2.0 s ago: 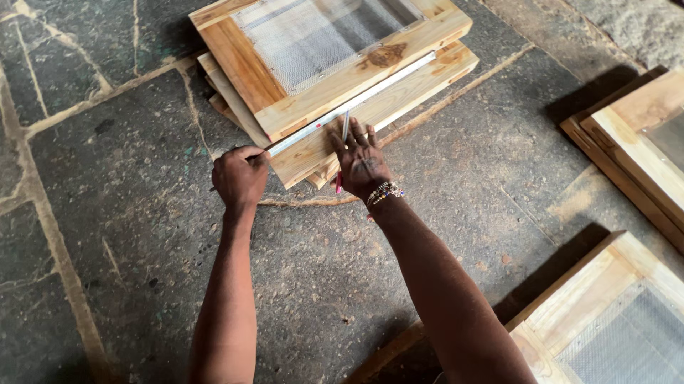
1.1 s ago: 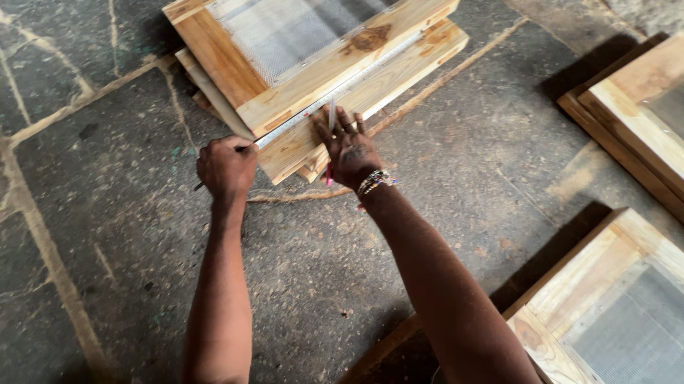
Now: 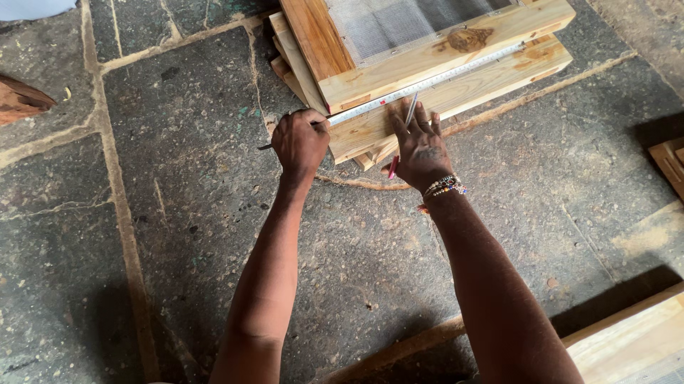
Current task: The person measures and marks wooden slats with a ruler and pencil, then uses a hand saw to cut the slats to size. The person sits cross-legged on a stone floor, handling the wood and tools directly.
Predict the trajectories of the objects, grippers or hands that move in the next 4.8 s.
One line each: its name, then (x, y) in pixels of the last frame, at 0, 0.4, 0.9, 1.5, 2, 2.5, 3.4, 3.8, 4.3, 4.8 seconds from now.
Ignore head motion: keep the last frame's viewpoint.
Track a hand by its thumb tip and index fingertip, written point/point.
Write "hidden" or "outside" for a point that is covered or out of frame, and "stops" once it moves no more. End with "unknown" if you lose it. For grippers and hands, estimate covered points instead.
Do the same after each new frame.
blue and white tape measure: (402, 94) (404, 94) (405, 96) (399, 42) (396, 50) (395, 49) (395, 59) (395, 65) (397, 65) (276, 229)
pen with pink cap: (404, 135) (404, 136) (403, 138) (403, 142) (405, 143) (402, 144) (400, 151) (400, 154) (400, 154) (400, 166)
left hand: (318, 126)/(322, 126) (317, 127)/(322, 128) (322, 124)/(325, 123) (324, 79)/(321, 74) (320, 83)/(318, 80) (314, 83)/(314, 80) (315, 86)/(317, 83) (319, 92)/(319, 89) (315, 92)/(317, 93) (262, 247)/(258, 249)
right hand: (379, 171)/(393, 105) (379, 173)/(393, 106) (382, 172)/(392, 105) (384, 176)/(394, 110) (387, 171)/(394, 111) (385, 172)/(394, 111) (376, 183)/(389, 120) (377, 186)/(389, 124) (378, 186)/(390, 125) (393, 185)/(393, 131)

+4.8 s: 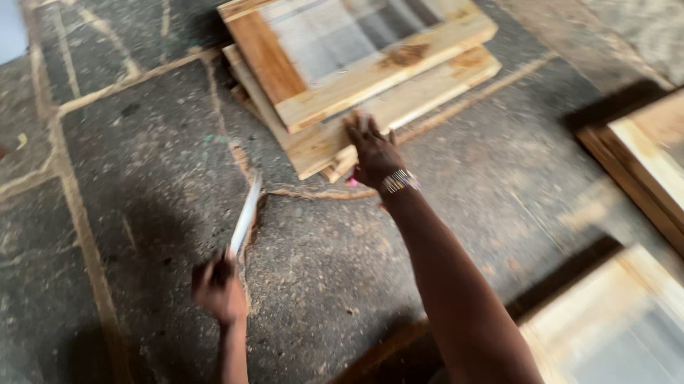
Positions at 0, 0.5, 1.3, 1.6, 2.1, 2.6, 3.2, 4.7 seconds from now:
blue and white tape measure: (239, 233) (266, 283) (246, 293) (246, 293) (246, 293) (246, 293) (246, 293) hidden
pen with pink cap: (357, 153) outside outside outside outside outside outside outside
left hand: (227, 254)/(223, 256) (284, 271)/(254, 265) outside outside outside outside outside outside
right hand: (352, 172)/(345, 118) outside outside outside outside outside outside unknown

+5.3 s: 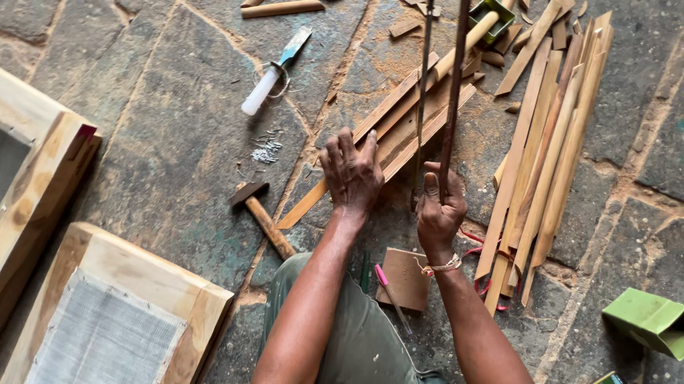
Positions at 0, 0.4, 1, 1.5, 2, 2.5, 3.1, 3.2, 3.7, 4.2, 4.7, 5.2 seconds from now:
long thin wooden slat: (361, 147) (355, 149) (350, 162) (351, 162) (354, 155) (360, 154) (357, 159) (359, 159) (356, 162) stops
hacksaw with dark red frame: (445, 101) (436, 101) (415, 107) (420, 106) (429, 100) (432, 101) (433, 101) (436, 101) (431, 103) (429, 104) (427, 100) (428, 97)
left hand: (365, 155)/(368, 133) (389, 113)/(391, 106) (381, 125)/(380, 110) (374, 124)/(379, 110) (372, 118)/(375, 118) (383, 133)/(373, 106) (380, 142)/(338, 127) (365, 153)/(334, 149) (357, 168)/(335, 168) (359, 169)/(335, 162) (355, 174)/(334, 149) (349, 178)/(326, 153)
right hand: (428, 179)/(427, 168) (421, 172)/(420, 165) (415, 165)/(412, 156) (417, 170)/(412, 161) (420, 177)/(416, 169) (419, 176)/(417, 169) (420, 181)/(417, 174) (422, 183)/(418, 177) (419, 184)/(416, 180) (417, 186)/(413, 180) (416, 181)/(412, 177) (417, 177)/(413, 172)

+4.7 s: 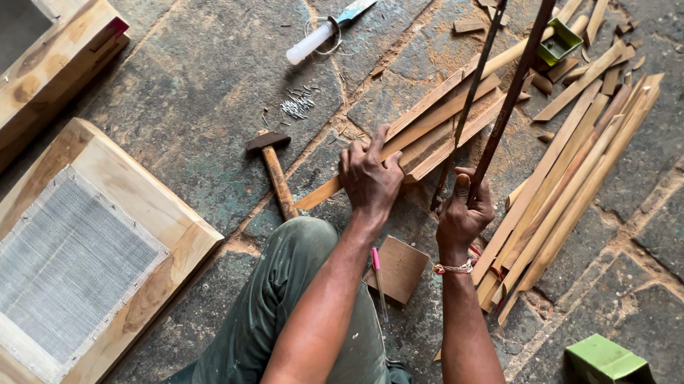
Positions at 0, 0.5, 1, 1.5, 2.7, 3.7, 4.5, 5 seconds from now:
long thin wooden slat: (398, 143) (396, 142) (426, 105) (408, 126) (404, 134) (396, 139) stops
hacksaw with dark red frame: (499, 98) (500, 96) (502, 97) (496, 98) (498, 96) (478, 91) (467, 94) (463, 91)
left hand: (396, 156)/(384, 126) (388, 158)/(374, 128) (426, 119)/(422, 115) (410, 141)/(403, 135) (432, 112)/(432, 101) (426, 114)/(435, 101) (413, 112)/(438, 96) (416, 111)/(434, 96)
right hand: (462, 178)/(457, 173) (464, 174)/(459, 168) (464, 174)/(460, 169) (462, 177)/(458, 172) (467, 171)/(461, 165) (465, 152)/(474, 138) (465, 148)/(479, 128) (463, 143)/(473, 125)

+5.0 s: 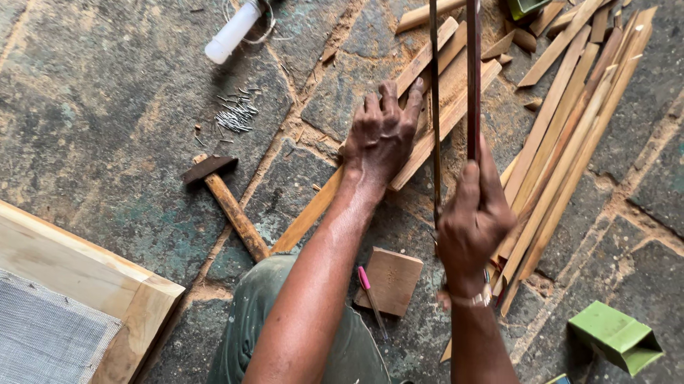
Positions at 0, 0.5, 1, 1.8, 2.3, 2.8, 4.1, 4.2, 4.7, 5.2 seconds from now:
hacksaw with dark red frame: (465, 98) (466, 104) (465, 106) (457, 110) (463, 113) (464, 112) (455, 107) (464, 125) (471, 135) (467, 138)
right hand: (470, 170)/(479, 142) (472, 174)/(478, 148) (471, 174)/(475, 146) (466, 189)/(474, 160) (474, 194)/(480, 163) (472, 196)/(480, 167) (465, 165)/(473, 138) (469, 208)/(477, 181) (483, 216)/(493, 186) (481, 228)/(488, 198)

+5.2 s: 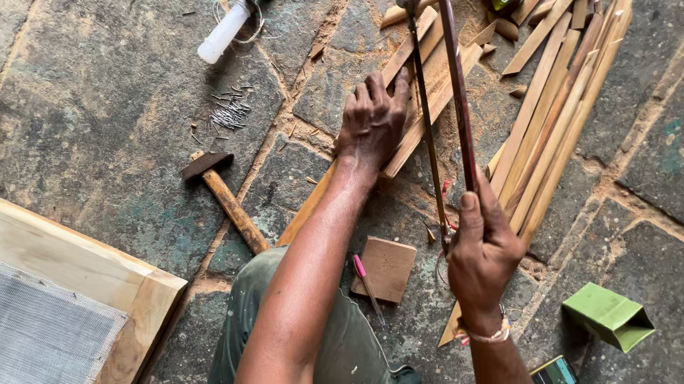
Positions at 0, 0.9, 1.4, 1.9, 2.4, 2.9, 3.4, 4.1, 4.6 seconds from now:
hacksaw with dark red frame: (454, 115) (452, 101) (449, 101) (457, 93) (457, 96) (454, 95) (451, 91) (443, 84) (451, 66)
left hand: (383, 88)/(399, 66) (383, 92)/(399, 70) (392, 94)/(399, 73) (389, 91)/(399, 73) (386, 94)/(402, 71) (400, 93)/(399, 70) (392, 91)/(397, 64) (391, 101)/(392, 73) (394, 96)/(397, 69)
right hand: (469, 201)/(476, 173) (461, 166)/(469, 144) (458, 156)/(465, 132) (460, 149)/(475, 125) (459, 163)/(473, 139) (462, 156)/(472, 132) (458, 154)/(469, 129) (453, 102)/(456, 81) (453, 88)/(457, 65)

